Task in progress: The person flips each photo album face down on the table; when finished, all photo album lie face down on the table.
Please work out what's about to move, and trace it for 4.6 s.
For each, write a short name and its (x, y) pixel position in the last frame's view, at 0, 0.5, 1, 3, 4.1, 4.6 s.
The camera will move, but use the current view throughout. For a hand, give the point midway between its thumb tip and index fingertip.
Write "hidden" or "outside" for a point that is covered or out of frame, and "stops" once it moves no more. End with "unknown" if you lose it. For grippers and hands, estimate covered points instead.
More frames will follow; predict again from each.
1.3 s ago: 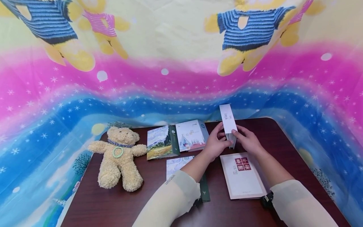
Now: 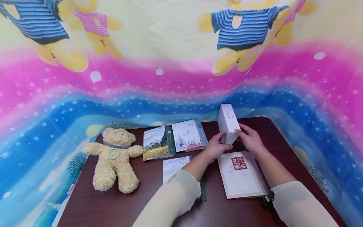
white photo album: (229, 124) (230, 125) (233, 126) (227, 130) stops
left hand: (231, 139) (230, 143) (231, 145) (224, 145) (220, 143) (212, 140)
right hand: (239, 126) (243, 125) (250, 126) (248, 136) (247, 136) (245, 132)

